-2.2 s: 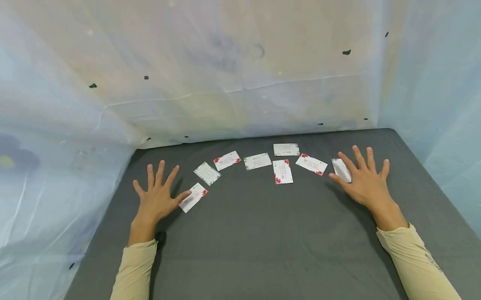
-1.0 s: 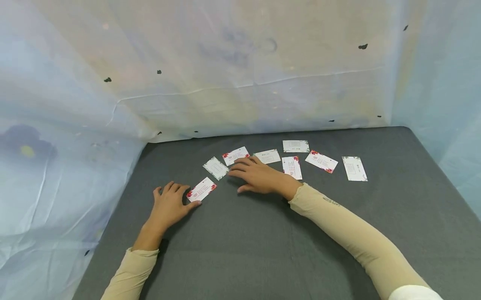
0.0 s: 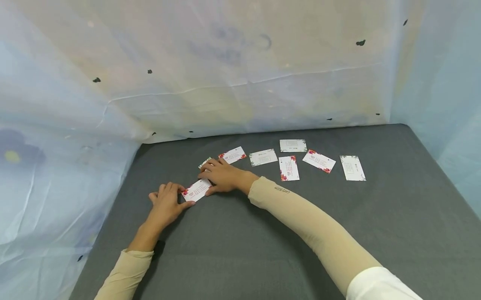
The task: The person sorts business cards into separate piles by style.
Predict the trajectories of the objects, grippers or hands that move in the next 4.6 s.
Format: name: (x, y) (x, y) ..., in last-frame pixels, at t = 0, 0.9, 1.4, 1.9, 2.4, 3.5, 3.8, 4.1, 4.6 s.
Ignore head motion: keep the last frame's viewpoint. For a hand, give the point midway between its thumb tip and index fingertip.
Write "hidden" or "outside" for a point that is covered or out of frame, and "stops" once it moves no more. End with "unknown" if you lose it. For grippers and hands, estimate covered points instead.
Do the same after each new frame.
white business card with red flowers: (196, 191) (197, 195) (197, 196) (198, 198) (197, 199) (203, 194) (206, 190) (212, 188) (220, 187)
left hand: (184, 198) (188, 199) (188, 200) (187, 204) (186, 204) (189, 198) (192, 195) (199, 192) (206, 190)
right hand: (198, 187) (200, 192) (200, 195) (201, 198) (200, 197) (206, 191) (210, 188) (217, 185) (226, 186)

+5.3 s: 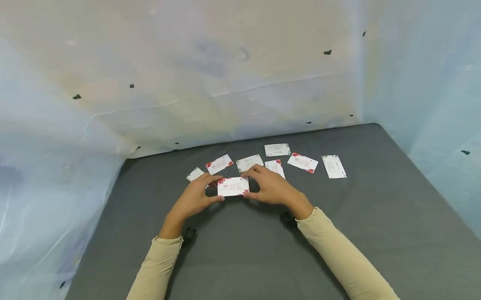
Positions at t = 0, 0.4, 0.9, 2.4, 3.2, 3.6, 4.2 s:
left hand: (221, 188) (224, 188) (226, 192) (227, 193) (227, 192) (228, 192) (262, 177)
right hand: (240, 187) (242, 185) (244, 189) (245, 191) (245, 190) (249, 189) (277, 178)

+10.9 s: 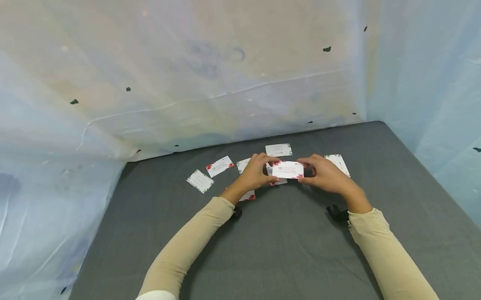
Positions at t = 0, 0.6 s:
white business card with red flowers: (288, 170) (269, 174)
left hand: (278, 170) (258, 175)
right hand: (295, 172) (275, 174)

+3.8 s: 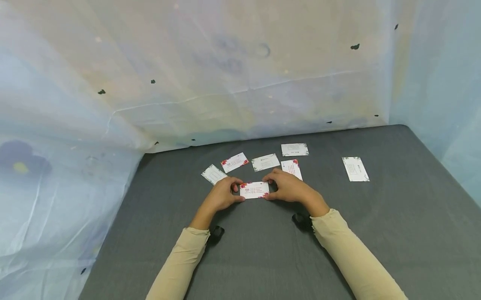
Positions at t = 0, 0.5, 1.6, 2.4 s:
left hand: (241, 193) (242, 192) (235, 184) (224, 164)
right hand: (261, 191) (261, 190) (261, 187) (243, 164)

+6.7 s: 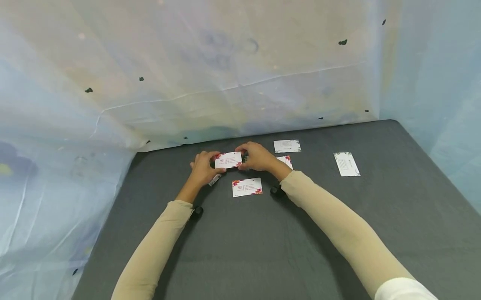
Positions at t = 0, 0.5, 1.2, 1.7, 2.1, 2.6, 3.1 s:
white business card with red flowers: (228, 160) (235, 169) (243, 182) (246, 186) stops
left hand: (220, 161) (225, 170) (233, 184) (236, 189) stops
right hand: (233, 160) (240, 170) (250, 183) (252, 187) stops

